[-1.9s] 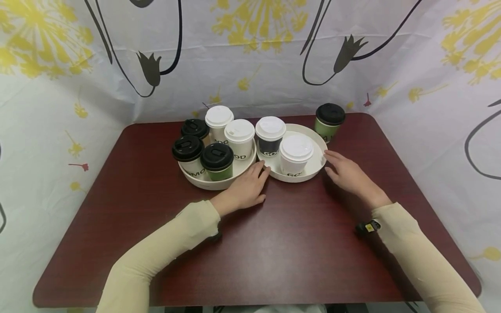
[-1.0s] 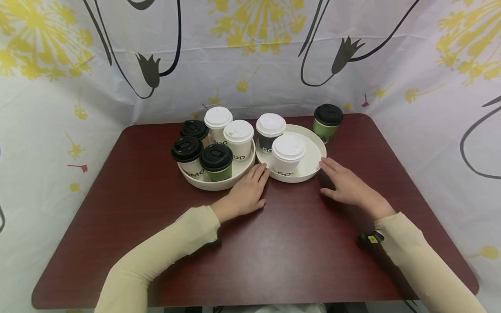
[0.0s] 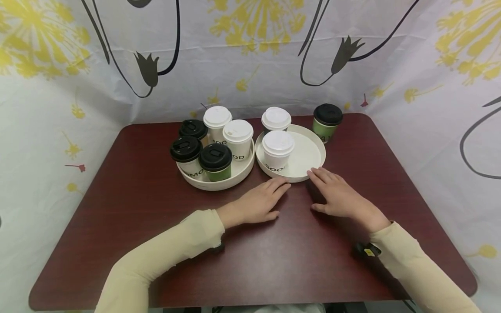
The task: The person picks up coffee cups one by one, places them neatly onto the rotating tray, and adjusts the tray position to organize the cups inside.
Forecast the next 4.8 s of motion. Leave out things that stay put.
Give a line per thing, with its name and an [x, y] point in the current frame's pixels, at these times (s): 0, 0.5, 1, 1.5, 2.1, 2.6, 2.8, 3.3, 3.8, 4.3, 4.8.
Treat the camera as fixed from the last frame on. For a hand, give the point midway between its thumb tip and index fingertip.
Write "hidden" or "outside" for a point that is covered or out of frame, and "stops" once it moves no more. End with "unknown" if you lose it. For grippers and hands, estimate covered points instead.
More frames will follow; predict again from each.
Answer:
white cup with white lid: [277, 151] [276, 150] [274, 149] [271, 146] [270, 143] [270, 141] [269, 141] [269, 137] stops
dark blue cup with white lid: [276, 126] [278, 125] [280, 124] [282, 123] [287, 123] [289, 122] [290, 122] [295, 123] stops
left hand: [289, 198] [290, 196] [286, 194] [282, 190] [277, 185] [276, 185] [278, 186] [284, 188] stops
right hand: [315, 189] [312, 190] [311, 188] [315, 184] [317, 183] [314, 185] [311, 186] [304, 187] [302, 187] [312, 171] [331, 139]

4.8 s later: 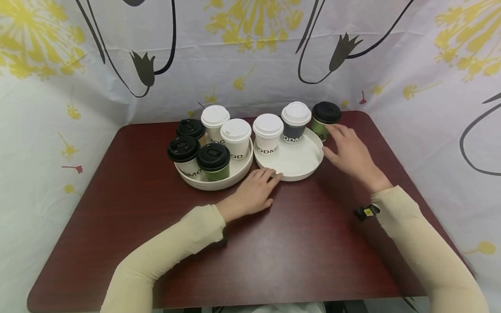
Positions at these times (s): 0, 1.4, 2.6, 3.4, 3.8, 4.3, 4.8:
green cup with black lid: [325, 120] [323, 120] [322, 120] [333, 117] [335, 116] [333, 118] [331, 121]
right hand: [330, 137] [329, 109] [329, 111] [341, 104] [343, 103] [342, 105] [338, 109]

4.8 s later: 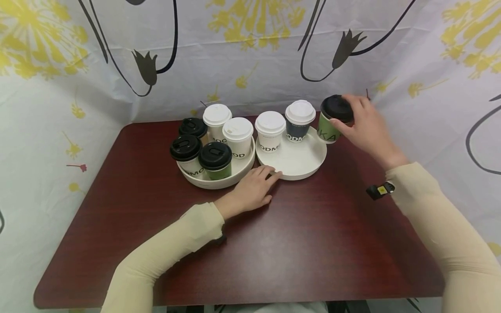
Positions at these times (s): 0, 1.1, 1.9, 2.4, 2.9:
green cup with black lid: [334, 119] [312, 133] [305, 149] [303, 154] [302, 154]
right hand: [341, 108] [319, 124] [312, 140] [310, 145] [309, 147]

